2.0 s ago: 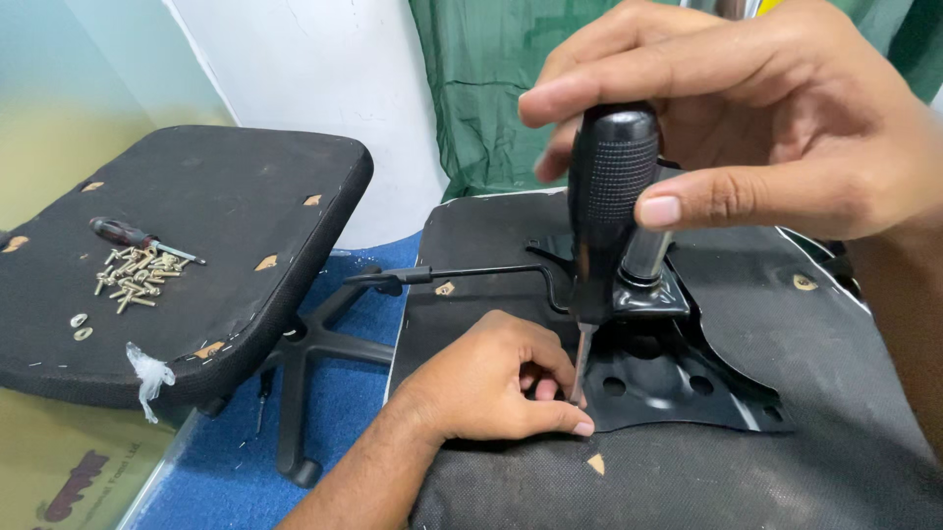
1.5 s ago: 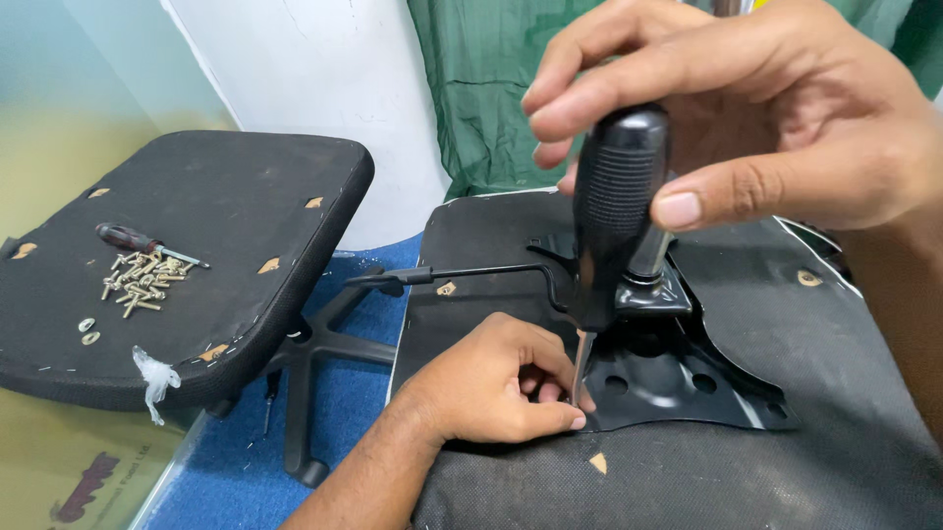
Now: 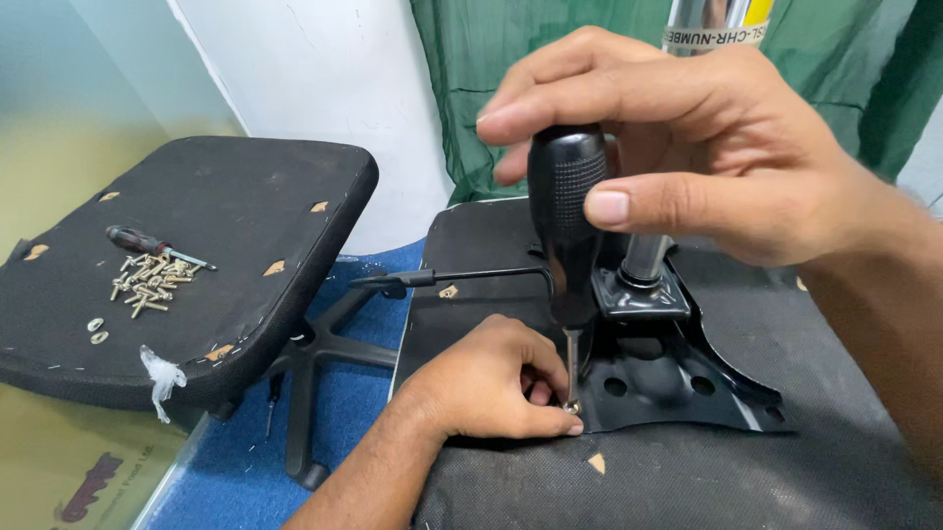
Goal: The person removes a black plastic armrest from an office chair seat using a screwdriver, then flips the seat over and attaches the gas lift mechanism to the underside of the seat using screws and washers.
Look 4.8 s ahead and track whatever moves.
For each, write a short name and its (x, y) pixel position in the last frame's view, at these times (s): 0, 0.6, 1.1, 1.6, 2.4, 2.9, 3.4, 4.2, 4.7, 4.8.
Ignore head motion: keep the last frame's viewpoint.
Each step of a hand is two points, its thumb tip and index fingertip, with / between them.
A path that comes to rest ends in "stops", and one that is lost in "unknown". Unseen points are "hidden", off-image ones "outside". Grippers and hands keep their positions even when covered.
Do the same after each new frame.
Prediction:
right hand: (574, 226)/(518, 141) (598, 243)/(542, 153) (585, 225)/(532, 142) (568, 243)/(500, 146) (549, 233)/(503, 141) (576, 277)/(511, 169) (600, 250)/(544, 170) (593, 202)/(527, 121) (584, 214)/(513, 117) (583, 222)/(513, 115)

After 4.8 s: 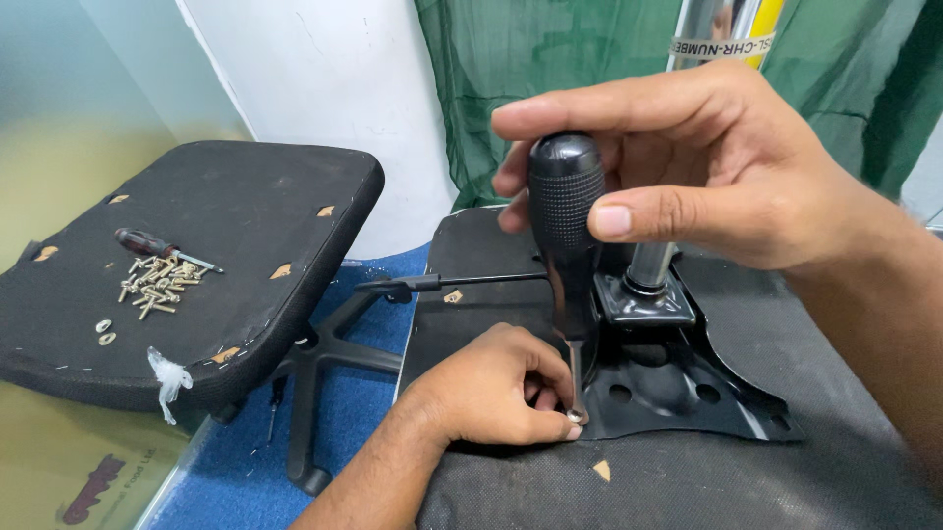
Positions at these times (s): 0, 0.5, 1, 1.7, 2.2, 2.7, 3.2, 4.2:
black-handled screwdriver: (569, 262) (567, 273) (568, 270) (579, 251) (576, 253) (608, 257) (605, 256) (585, 248)
right hand: (590, 230)/(522, 127) (587, 269)/(500, 145) (582, 236)/(509, 140) (565, 206)/(522, 147) (565, 226)/(519, 139) (620, 261)/(567, 151) (624, 247)/(563, 143) (608, 211)/(548, 124)

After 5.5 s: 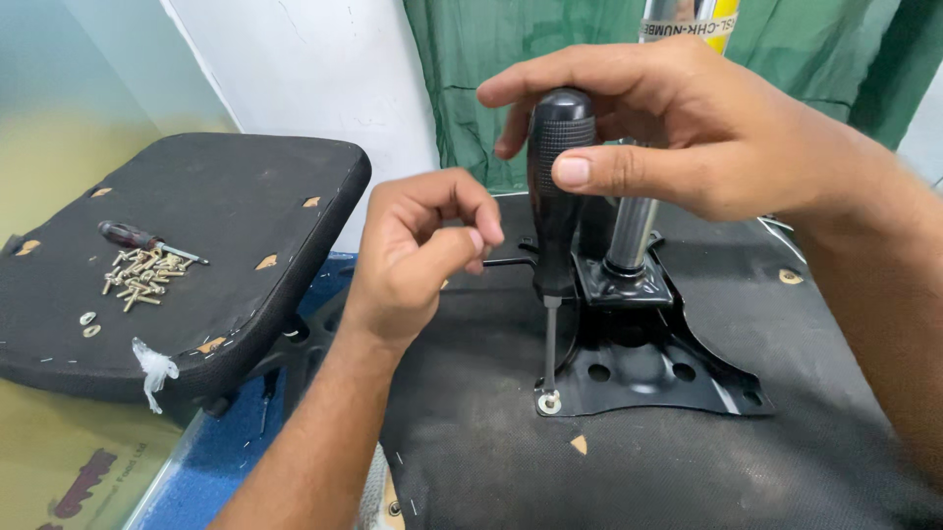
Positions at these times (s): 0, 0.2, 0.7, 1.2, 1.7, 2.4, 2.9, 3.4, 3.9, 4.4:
black-handled screwdriver: (557, 230) (565, 231) (551, 236) (564, 220) (580, 218) (556, 225) (561, 236) (540, 238) (635, 240) (661, 232)
metal screw with washer: (550, 400) (551, 401) (537, 402) (548, 388) (559, 387) (547, 377) (552, 383) stops
left hand: (469, 243)/(485, 247) (499, 196)/(514, 204) (586, 190)/(585, 175) (599, 205)/(584, 191) (609, 210)/(598, 189) (611, 216)/(604, 192) (619, 218)/(610, 190) (598, 215)/(611, 193) (564, 325)/(579, 321) (547, 396)/(560, 379)
right hand: (558, 187)/(504, 106) (550, 201)/(496, 106) (548, 221)/(482, 117) (559, 205)/(489, 97) (590, 207)/(515, 104) (565, 203)/(506, 111) (562, 234)/(506, 143) (531, 248)/(507, 119) (630, 227)/(693, 125) (655, 220)/(747, 103)

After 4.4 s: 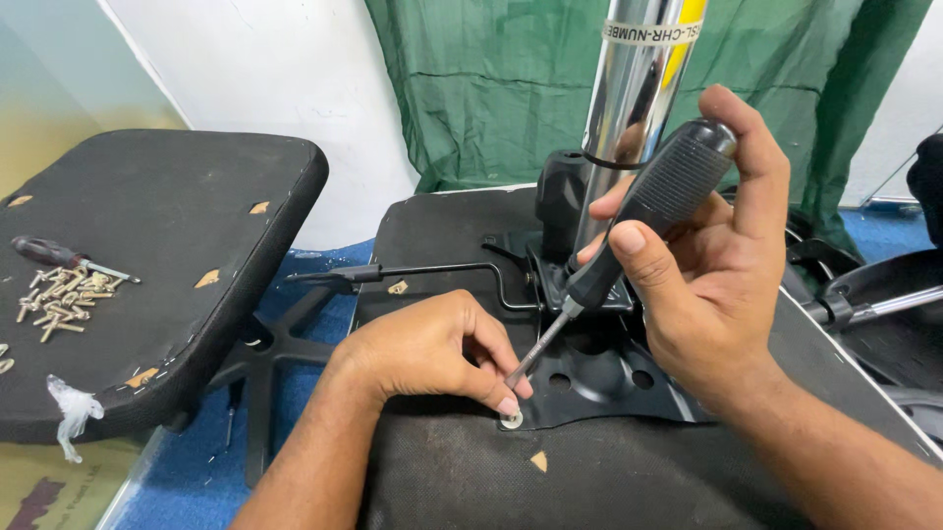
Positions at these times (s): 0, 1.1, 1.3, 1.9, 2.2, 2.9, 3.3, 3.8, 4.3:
black-handled screwdriver: (626, 244) (603, 266) (615, 250) (603, 258) (559, 259) (519, 255) (523, 243) (527, 236) (523, 244)
left hand: (511, 416)/(526, 395) (506, 430)/(515, 408) (512, 425)/(515, 405) (507, 428)/(514, 406) (507, 427)/(502, 403) (502, 417)/(501, 405) (502, 422)/(504, 406) (499, 406)/(506, 396) (500, 415)/(501, 404)
right hand: (619, 231)/(717, 102) (576, 260)/(677, 109) (597, 242)/(700, 96) (582, 262)/(674, 106) (530, 277)/(576, 97) (537, 269)/(513, 93) (537, 252)/(524, 78) (547, 245)/(540, 67) (540, 254)/(523, 77)

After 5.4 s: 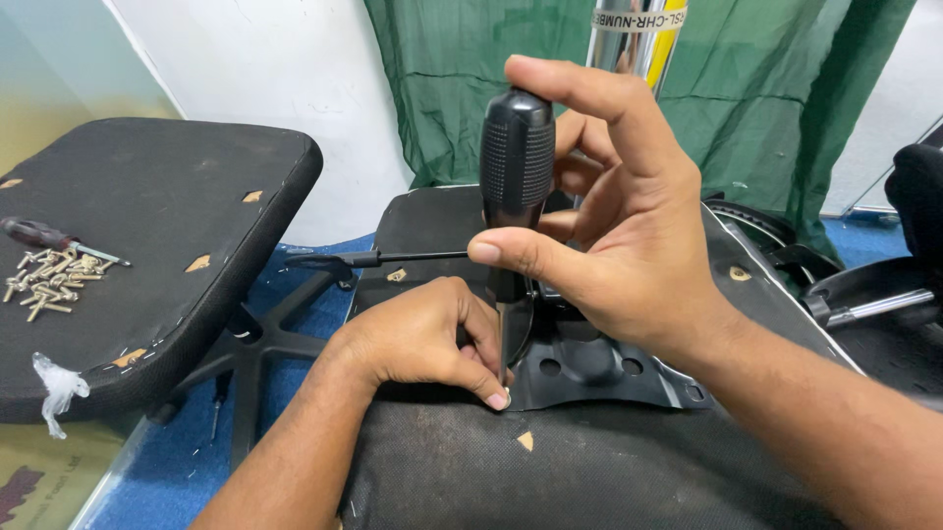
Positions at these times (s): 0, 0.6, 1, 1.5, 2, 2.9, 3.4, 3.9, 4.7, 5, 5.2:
black-handled screwdriver: (513, 225) (520, 225) (522, 222) (514, 228) (518, 234) (539, 237) (535, 235) (522, 227) stops
right hand: (475, 249)/(520, 70) (490, 239)/(547, 88) (522, 229)/(557, 92) (530, 221)/(540, 97) (536, 200)/(539, 98) (517, 209)/(533, 88) (513, 212)/(531, 82) (512, 215)/(530, 71) (505, 230)/(522, 75) (526, 232)/(517, 81) (510, 237)/(515, 78)

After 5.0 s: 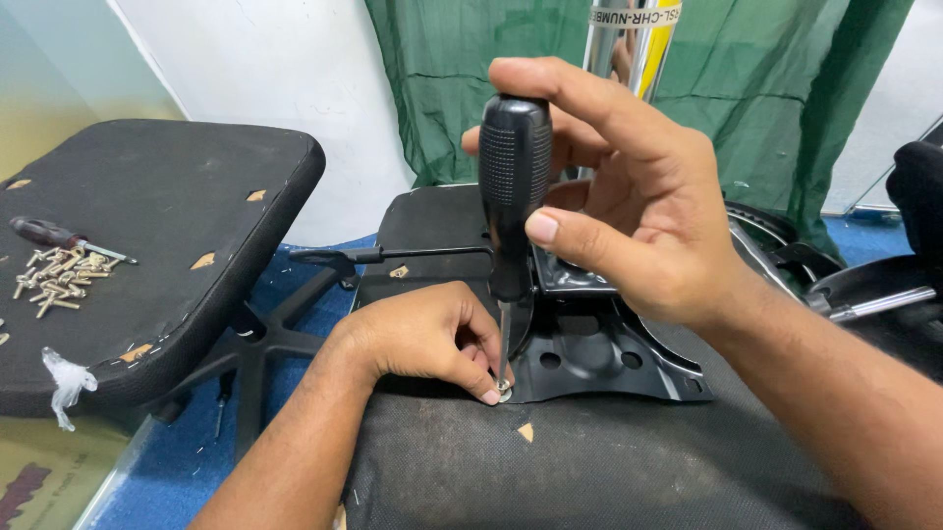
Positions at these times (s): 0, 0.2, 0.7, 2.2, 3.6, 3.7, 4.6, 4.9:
black-handled screwdriver: (513, 228) (517, 226) (507, 223) (542, 222) (549, 229) (548, 226) (537, 220) (546, 219)
right hand: (526, 229)/(517, 79) (511, 234)/(515, 76) (523, 226)/(521, 73) (516, 221)/(536, 85) (521, 204)/(542, 71) (522, 202)/(545, 70) (562, 177)/(547, 60) (531, 169)/(549, 76)

